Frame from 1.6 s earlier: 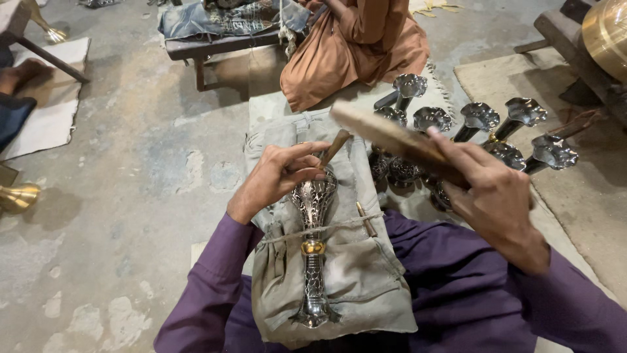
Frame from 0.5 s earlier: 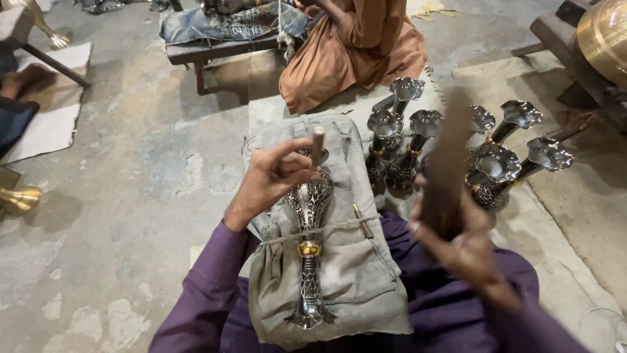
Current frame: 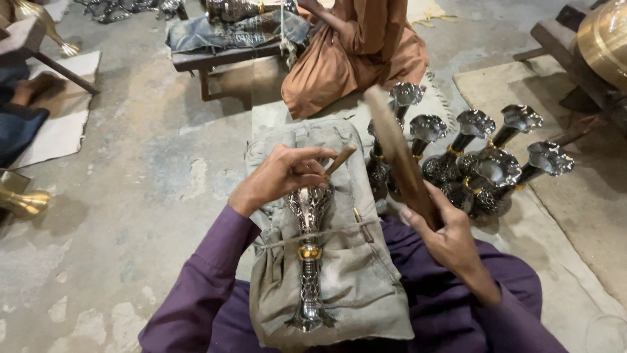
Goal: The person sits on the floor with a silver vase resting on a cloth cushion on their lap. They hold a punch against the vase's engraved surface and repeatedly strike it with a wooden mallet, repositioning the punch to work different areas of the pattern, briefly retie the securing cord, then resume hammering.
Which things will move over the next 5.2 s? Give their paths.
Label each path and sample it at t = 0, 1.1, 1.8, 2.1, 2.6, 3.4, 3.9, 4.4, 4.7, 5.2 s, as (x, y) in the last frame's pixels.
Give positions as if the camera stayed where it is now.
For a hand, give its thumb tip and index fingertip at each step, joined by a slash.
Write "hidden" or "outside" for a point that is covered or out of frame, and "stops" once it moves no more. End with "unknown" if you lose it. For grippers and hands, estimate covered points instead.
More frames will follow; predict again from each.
wooden mallet stick: (405, 167) (428, 157) (439, 165) (428, 180) (412, 179) (434, 174) (454, 150) (404, 189) (401, 192) (419, 158)
right hand: (405, 216)/(419, 183) (433, 194)/(434, 144) (436, 199)/(443, 157) (432, 204)/(433, 164) (433, 208)/(440, 166) (429, 205)/(440, 160) (436, 194)/(447, 150) (431, 224)/(420, 174) (416, 216)/(412, 179) (431, 199)/(435, 154)

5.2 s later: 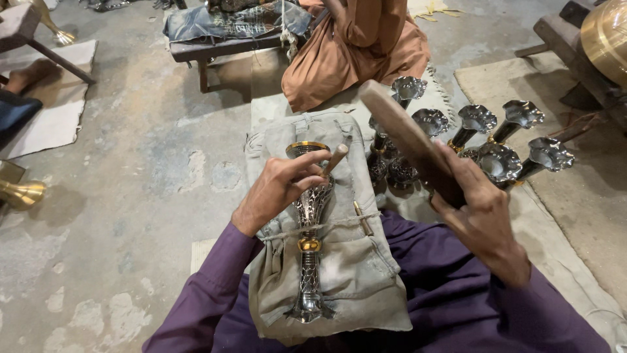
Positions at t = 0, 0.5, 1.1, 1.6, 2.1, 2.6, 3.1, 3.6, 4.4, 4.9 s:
wooden mallet stick: (419, 152) (405, 172) (438, 166) (443, 166) (443, 169) (417, 181) (421, 155) (411, 163) (430, 164) (394, 177)
engraving punch: (333, 162) (336, 163) (338, 163) (339, 164) (339, 163) (339, 161) (331, 151) (330, 154) (328, 172) (329, 175)
left hand: (322, 182)/(330, 151) (323, 184)/(333, 153) (326, 187)/(337, 155) (326, 187)/(337, 157) (326, 185)/(337, 155) (327, 183)/(338, 152) (320, 174)/(326, 142) (321, 174)/(325, 143) (319, 188)/(322, 160) (321, 190)/(325, 163)
right hand: (430, 194)/(435, 148) (426, 198)/(431, 155) (434, 193)/(449, 152) (434, 196)/(449, 154) (428, 202)/(439, 160) (424, 204)/(431, 159) (430, 187)/(432, 141) (439, 199)/(434, 151) (431, 195)/(438, 154) (429, 198)/(430, 159)

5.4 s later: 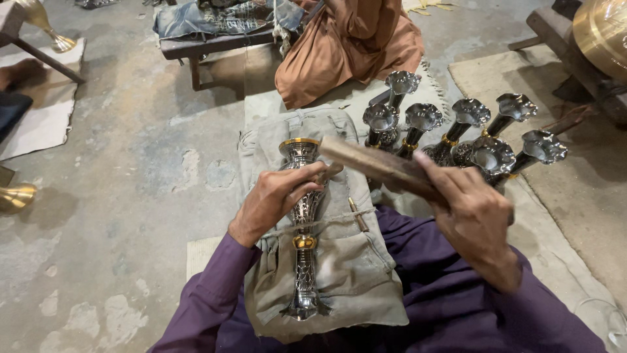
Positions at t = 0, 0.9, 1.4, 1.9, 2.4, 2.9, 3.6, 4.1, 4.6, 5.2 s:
wooden mallet stick: (400, 174) (406, 176) (399, 181) (402, 176) (402, 175) (414, 150) (404, 161) (397, 161) (397, 144) (406, 134)
engraving punch: (328, 174) (332, 172) (333, 173) (335, 170) (331, 163) (326, 160) (311, 152) (325, 148) (327, 148) (321, 143)
left hand: (317, 190)/(323, 164) (320, 190)/(329, 164) (320, 190)/(333, 164) (320, 187)/(333, 160) (320, 182)/(328, 153) (315, 180)/(319, 151) (310, 167)/(307, 135) (317, 172)/(320, 143) (317, 172)/(321, 144) (315, 169)/(316, 139)
right hand: (427, 193)/(429, 159) (427, 197)/(427, 160) (426, 195)/(429, 161) (428, 200)/(430, 164) (433, 209)/(421, 164) (423, 183)/(421, 141) (432, 192)/(424, 147) (420, 193)/(410, 150) (422, 169)/(415, 125) (432, 164)/(429, 119)

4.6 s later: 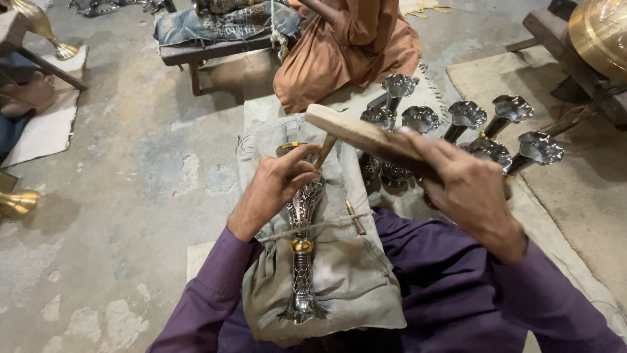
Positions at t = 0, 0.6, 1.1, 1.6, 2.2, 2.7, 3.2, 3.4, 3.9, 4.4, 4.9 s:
wooden mallet stick: (394, 147) (403, 137) (407, 144) (409, 143) (424, 120) (426, 119) (419, 141) (418, 117) (417, 153) (376, 158) (373, 140)
engraving punch: (324, 152) (319, 147) (321, 146) (320, 144) (322, 145) (323, 146) (323, 145) (323, 148) (296, 151) (314, 163) (312, 162)
left hand: (315, 175)/(318, 148) (313, 173)/(314, 143) (313, 171)/(316, 143) (312, 169)/(315, 140) (313, 169)/(316, 138) (313, 169)/(317, 139) (315, 170)/(318, 140) (315, 171)/(318, 142) (303, 173)/(295, 142) (310, 181)/(309, 153) (310, 180)/(307, 154)
right hand: (420, 171)/(411, 128) (429, 167)/(425, 122) (436, 166)/(425, 125) (437, 170)/(429, 128) (437, 171)/(429, 125) (438, 173)/(430, 125) (430, 172)/(421, 128) (428, 170)/(420, 121) (409, 206)/(414, 160) (383, 211)/(393, 178) (408, 176)/(405, 129)

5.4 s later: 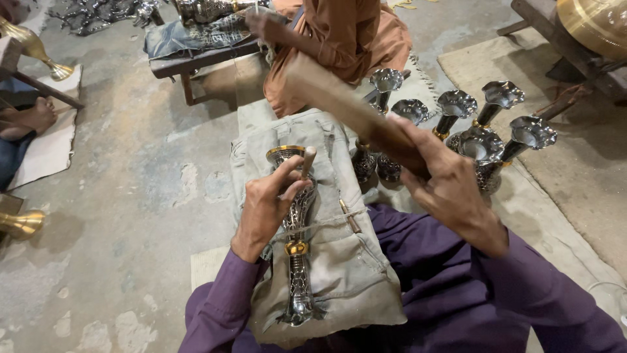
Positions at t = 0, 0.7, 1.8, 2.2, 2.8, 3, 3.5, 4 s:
wooden mallet stick: (370, 126) (376, 130) (375, 155) (395, 120) (360, 130) (361, 128) (362, 121) (352, 115)
right hand: (404, 163)/(393, 121) (403, 168)/(399, 126) (409, 177)/(399, 135) (407, 170)/(400, 123) (391, 162)/(382, 113) (391, 153)/(373, 109) (396, 157)/(381, 107) (391, 145)/(375, 105)

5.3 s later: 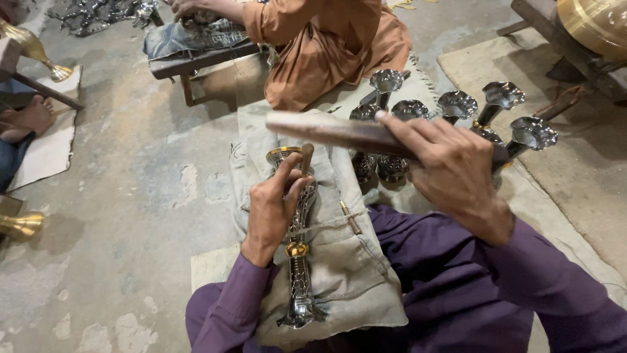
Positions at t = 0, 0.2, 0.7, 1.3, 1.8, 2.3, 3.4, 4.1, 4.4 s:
wooden mallet stick: (372, 137) (371, 144) (372, 143) (384, 121) (383, 140) (382, 107) outside (572, 283) hidden
engraving punch: (306, 161) (307, 163) (309, 161) (311, 156) (302, 155) (302, 155) (244, 286) (254, 283) (223, 291)
left hand: (305, 179)/(301, 153) (305, 179)/(301, 154) (306, 178)/(302, 149) (303, 177)/(303, 149) (303, 177)/(295, 148) (302, 176)/(295, 149) (262, 285)/(236, 275) (275, 271)/(244, 254) (244, 276)/(219, 261)
right hand: (410, 147)/(385, 115) (406, 154)/(386, 119) (410, 157)/(388, 121) (413, 160)/(399, 121) (417, 156)/(401, 122) (409, 146)/(397, 109) outside (596, 345)/(607, 308) (523, 346)/(523, 320)

